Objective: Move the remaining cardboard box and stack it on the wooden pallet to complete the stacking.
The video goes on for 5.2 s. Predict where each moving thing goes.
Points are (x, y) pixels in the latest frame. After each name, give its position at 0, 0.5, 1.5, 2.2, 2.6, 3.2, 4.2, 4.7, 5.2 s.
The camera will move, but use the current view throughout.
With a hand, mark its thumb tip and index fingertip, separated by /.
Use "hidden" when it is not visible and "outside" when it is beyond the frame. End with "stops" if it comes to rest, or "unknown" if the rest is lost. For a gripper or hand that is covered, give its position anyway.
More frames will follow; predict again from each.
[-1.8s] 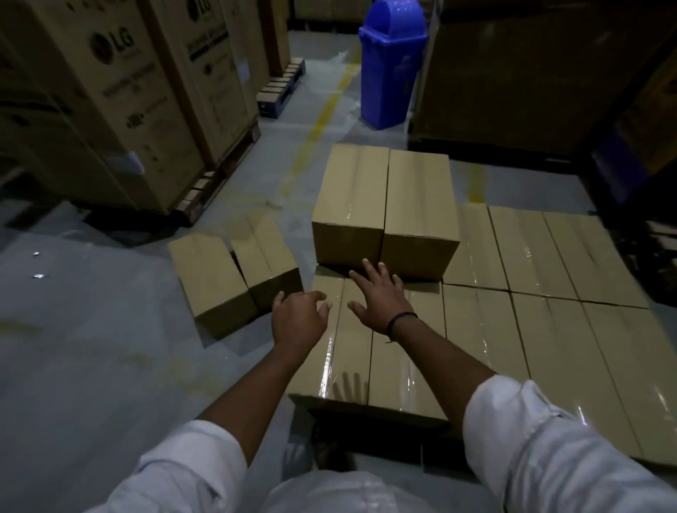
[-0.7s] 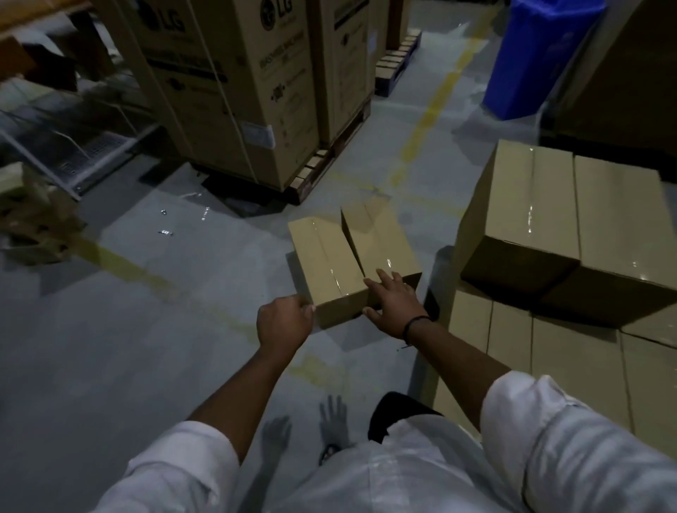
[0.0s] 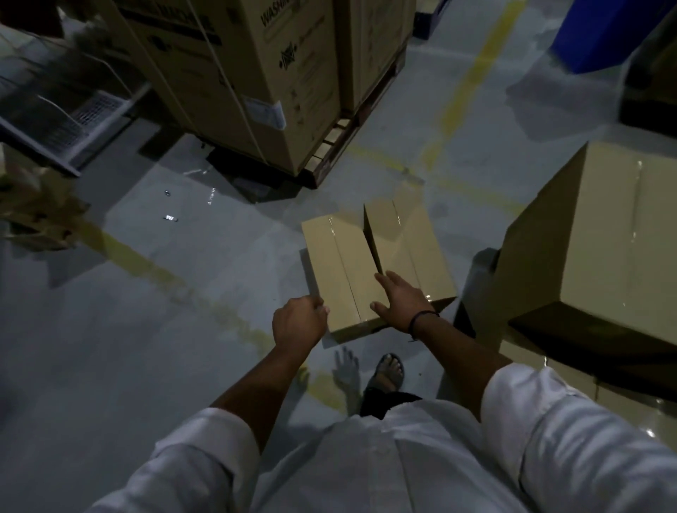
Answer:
taped brown cardboard box: (346, 275) (346, 275) (344, 271) (359, 243) (379, 277) outside outside outside outside
left hand: (326, 303)/(320, 298) (324, 258)/(322, 259) (344, 274)/(327, 252) (357, 251)/(324, 213) (367, 290)/(334, 224) outside unknown
right hand: (374, 304)/(379, 274) (369, 270)/(375, 249) (344, 267)/(356, 246) (348, 233)/(371, 214) (361, 269)/(407, 241) outside unknown

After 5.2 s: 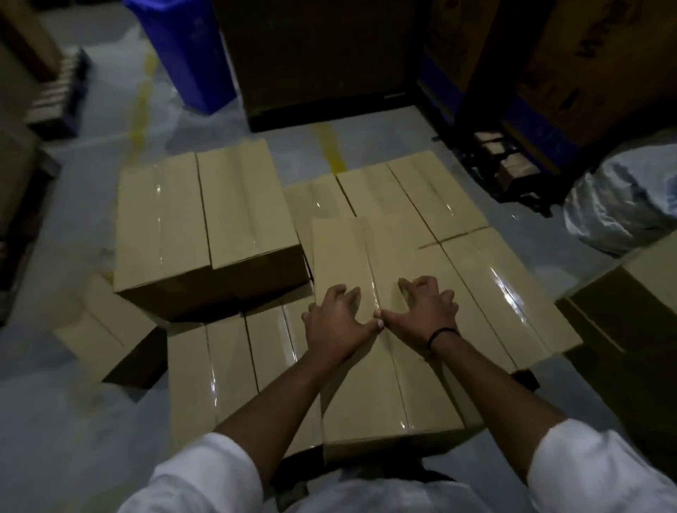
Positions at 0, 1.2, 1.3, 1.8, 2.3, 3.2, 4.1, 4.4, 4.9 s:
taped brown cardboard box: (381, 326) (363, 291) (362, 290) (348, 256) (333, 222) (320, 196) (320, 190) stops
left hand: (385, 318)/(355, 287) (409, 376)/(381, 315) (406, 373)/(379, 314) (374, 328)/(362, 290) (333, 289)/(329, 257) (300, 252)/(296, 230) (295, 244)/(296, 225) (297, 244)/(296, 225) (293, 248)/(295, 229)
right hand: (376, 311)/(401, 282) (415, 367)/(395, 309) (420, 369)/(394, 311) (401, 321)/(376, 282) (379, 270)/(363, 250) (355, 234)/(343, 220) (360, 229)/(341, 214) (361, 229)/(341, 213) (367, 240)/(344, 216)

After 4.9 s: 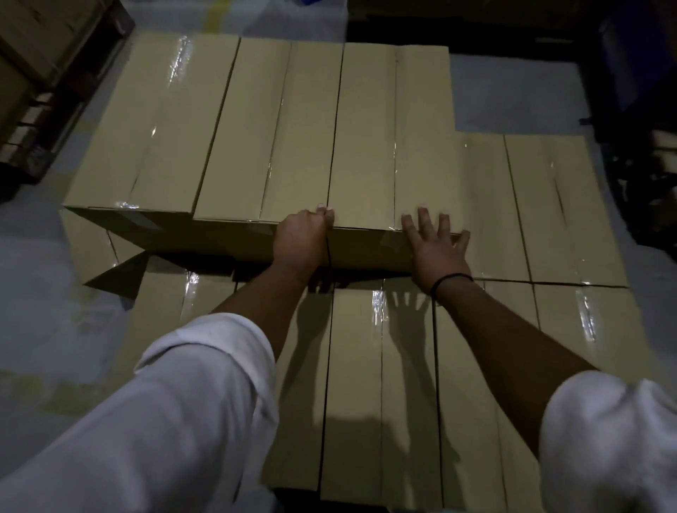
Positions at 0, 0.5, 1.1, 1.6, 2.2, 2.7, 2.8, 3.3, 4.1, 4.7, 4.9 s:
taped brown cardboard box: (104, 252) (104, 252) (104, 252) (104, 252) (104, 252) (104, 252) (104, 252) (104, 252) (109, 218) outside outside
left hand: (311, 233)/(325, 204) (296, 323)/(296, 277) outside outside outside outside outside outside (92, 229)/(80, 210) outside outside
right hand: (428, 261)/(408, 210) (361, 325)/(359, 270) outside/(66, 433) outside outside outside outside outside (102, 217)/(117, 193) outside outside

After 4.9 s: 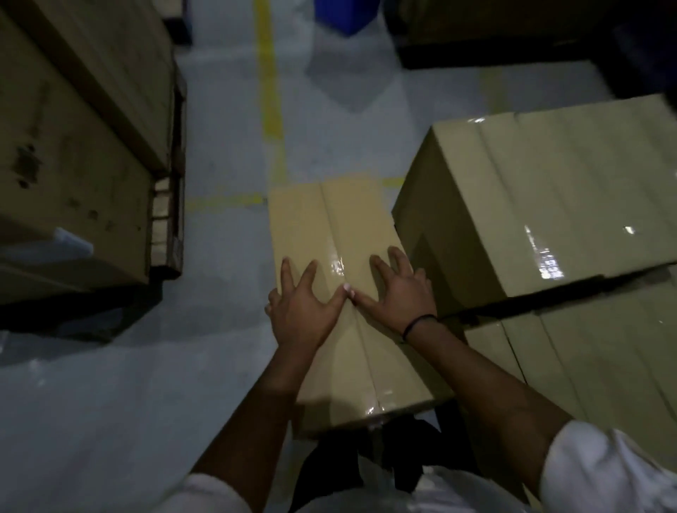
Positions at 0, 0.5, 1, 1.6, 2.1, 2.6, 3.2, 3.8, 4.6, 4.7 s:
taped brown cardboard box: (349, 301) (503, 361) outside outside outside outside outside outside outside outside
left hand: (348, 283)/(314, 261) (594, 398)/(507, 296) outside outside outside outside outside outside outside outside
right hand: (349, 289)/(373, 255) (564, 405)/(624, 338) outside outside outside outside outside outside outside outside

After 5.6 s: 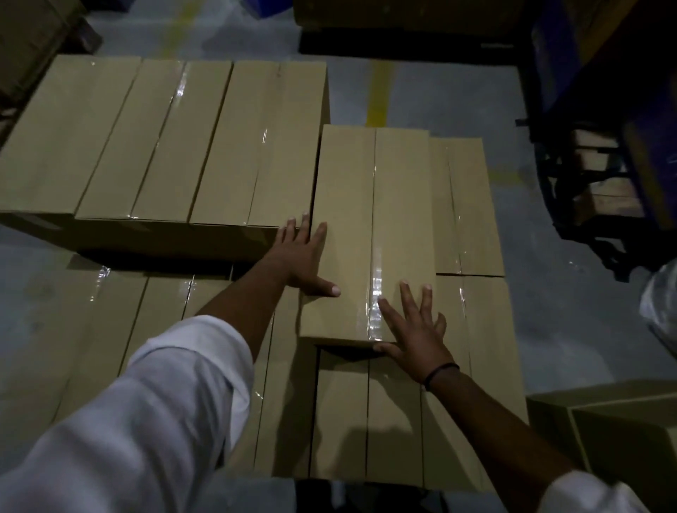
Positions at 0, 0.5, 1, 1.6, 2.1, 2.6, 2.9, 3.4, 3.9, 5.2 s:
taped brown cardboard box: (372, 233) (377, 174) (377, 167) (377, 164) (377, 163) (379, 161) (367, 215) stops
left hand: (339, 292)/(323, 220) (306, 256)/(315, 214) (302, 244)/(315, 212) (303, 240)/(316, 206) (300, 242)/(315, 208) (307, 237)/(313, 219) (327, 284)/(326, 246) (401, 426)/(395, 385) outside outside
right hand: (378, 345)/(382, 296) (379, 261)/(381, 219) (378, 246)/(381, 206) (379, 240)/(380, 203) (374, 262)/(391, 222) (376, 266)/(390, 219) (380, 326)/(407, 268) (449, 446)/(505, 392) outside outside

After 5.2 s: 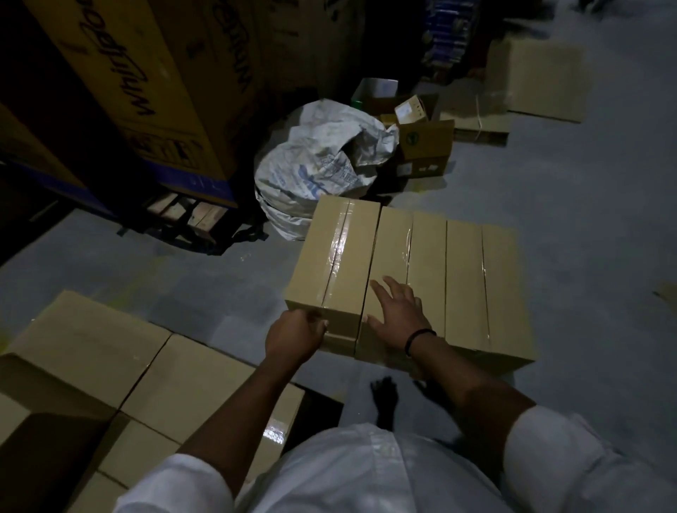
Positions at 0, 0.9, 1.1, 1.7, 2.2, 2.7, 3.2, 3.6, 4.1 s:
taped brown cardboard box: (335, 259) (335, 259) (335, 259) (340, 256) (341, 259) (340, 258) (301, 249) (192, 292) (135, 372)
left hand: (324, 318)/(320, 315) (308, 274)/(307, 266) (313, 268)/(313, 260) (317, 260)/(316, 248) (326, 269)/(323, 245) (325, 269)/(320, 242) (299, 261)/(280, 234) (218, 318)/(172, 296) (155, 422)/(109, 405)
right hand: (367, 316)/(374, 279) (339, 280)/(352, 252) (337, 272)/(351, 250) (343, 261)/(357, 246) (342, 259)/(358, 244) (331, 258)/(350, 243) (295, 247)/(308, 223) (193, 289)/(196, 262) (143, 388)/(131, 352)

